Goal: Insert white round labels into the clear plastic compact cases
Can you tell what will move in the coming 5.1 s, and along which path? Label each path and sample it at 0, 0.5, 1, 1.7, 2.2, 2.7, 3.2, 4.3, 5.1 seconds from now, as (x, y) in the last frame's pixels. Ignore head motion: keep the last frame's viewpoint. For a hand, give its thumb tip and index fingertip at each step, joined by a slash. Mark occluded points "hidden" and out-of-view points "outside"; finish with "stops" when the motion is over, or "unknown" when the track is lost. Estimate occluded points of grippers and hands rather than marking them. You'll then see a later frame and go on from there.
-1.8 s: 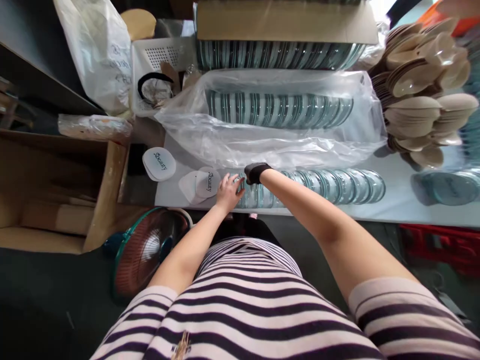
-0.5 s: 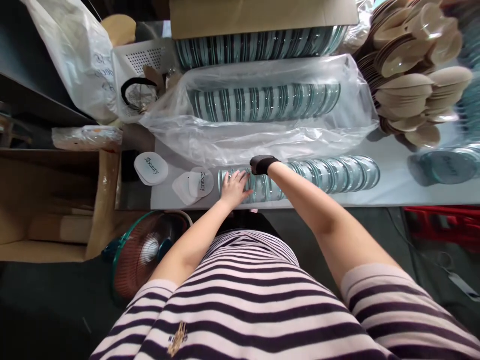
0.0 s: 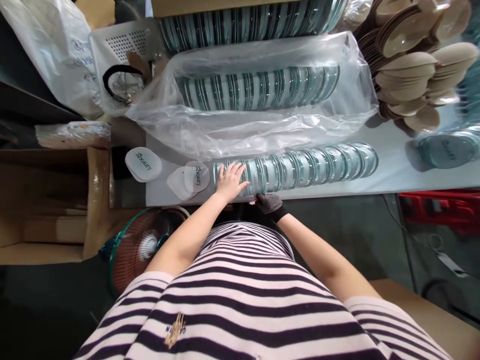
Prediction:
left hand: (247, 182)/(246, 167) (265, 183)/(265, 166) (264, 183)/(266, 166) (282, 183)/(280, 164) (279, 185)/(279, 165) (278, 184)/(279, 165) (293, 180)/(296, 165) (310, 179)/(312, 161) (311, 180)/(312, 162)
right hand: (256, 202)/(256, 200) (267, 163)/(266, 159) (272, 190)/(272, 191) (286, 160)/(284, 158) (293, 166)/(288, 167) (284, 200)/(281, 197) (301, 161)/(305, 158) (318, 159)/(316, 155) (318, 183)/(314, 182)

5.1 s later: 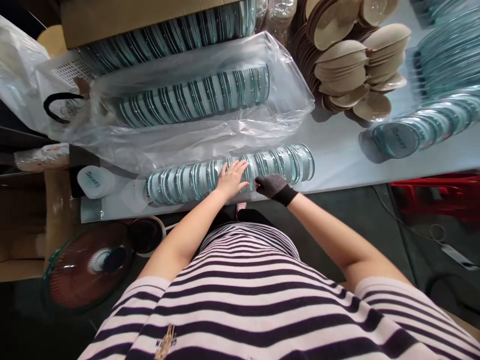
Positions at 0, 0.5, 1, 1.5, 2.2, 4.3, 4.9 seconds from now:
left hand: (247, 182)/(247, 164) (258, 181)/(258, 160) (260, 179)/(264, 164) (263, 180)/(264, 162) (278, 175)/(279, 157) (294, 176)/(294, 156) (294, 176)/(294, 155)
right hand: (255, 184)/(256, 183) (268, 161)/(269, 161) (267, 159)/(270, 156) (271, 189)/(271, 188) (278, 155)/(277, 150) (292, 151)/(291, 149) (304, 187)/(299, 186)

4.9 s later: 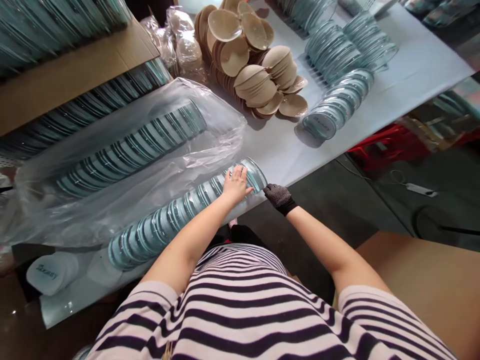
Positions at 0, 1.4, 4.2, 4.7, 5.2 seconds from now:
stack of white round labels: (103, 268) (106, 266) (44, 283) (119, 253) (207, 217)
left hand: (252, 187)/(246, 168) (109, 276)/(105, 274) unknown
right hand: (266, 192)/(263, 191) (116, 250)/(125, 232) (63, 274)/(78, 260) unknown

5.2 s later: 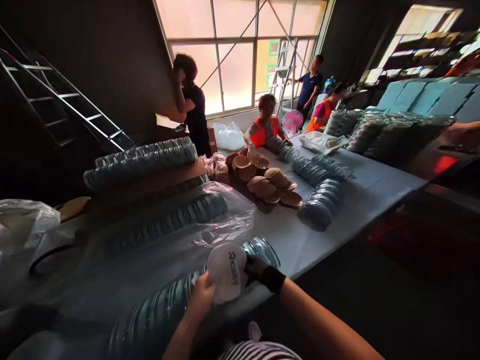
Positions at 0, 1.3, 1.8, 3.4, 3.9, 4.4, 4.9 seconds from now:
stack of white round labels: (227, 271) (232, 239) (259, 226) (255, 235) (251, 247) (242, 231) (243, 230)
white round label: hidden (289, 248) (279, 265) hidden hidden hidden hidden
white round label: hidden hidden hidden hidden (261, 242) (282, 268) (258, 262)
left hand: (222, 280)/(221, 276) (230, 245)/(227, 237) (258, 230)/(256, 224) unknown
right hand: (244, 274)/(240, 273) (299, 260)/(300, 259) (288, 269)/(290, 273) (277, 243)/(277, 235) (270, 249)/(270, 253) (297, 270)/(295, 268) (263, 266)/(264, 267)

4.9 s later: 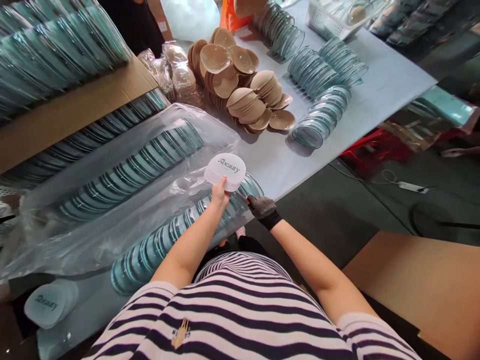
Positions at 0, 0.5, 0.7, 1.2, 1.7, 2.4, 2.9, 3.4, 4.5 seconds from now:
stack of white round labels: (226, 171) (227, 173) (226, 172) (229, 174) (217, 186) (211, 184) (211, 183) (210, 183) (194, 191)
white round label: hidden hidden hidden hidden (237, 176) (235, 206) (232, 205) hidden hidden
left hand: (226, 176)/(221, 170) (227, 177)/(222, 172) (228, 176)/(222, 171) (231, 178)/(227, 174) (221, 188)/(218, 184) (212, 188)/(207, 182) (211, 188)/(207, 183) (213, 189)/(209, 184) (196, 195)/(191, 189)
right hand: (249, 202)/(250, 202) (247, 206)/(246, 205) (244, 205)/(241, 205) (247, 186)/(247, 185) (247, 188)/(246, 182) (238, 212)/(242, 210) (235, 213)/(234, 214) (231, 192)/(234, 181) (228, 222)/(231, 219)

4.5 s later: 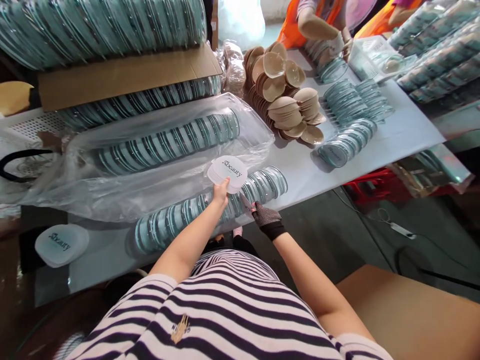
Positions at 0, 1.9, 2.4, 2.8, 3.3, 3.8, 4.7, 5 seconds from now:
stack of white round labels: (228, 173) (220, 183) (218, 177) (214, 181) (215, 176) (217, 180) (210, 190) (200, 183)
white round label: hidden hidden hidden hidden hidden hidden (224, 186) (229, 228)
left hand: (230, 177)/(224, 171) (223, 187)/(219, 182) (217, 184)/(212, 177) (217, 187)/(213, 180) (215, 183)/(210, 177) (217, 183)/(214, 178) (215, 193)/(213, 189) (202, 185)/(198, 179)

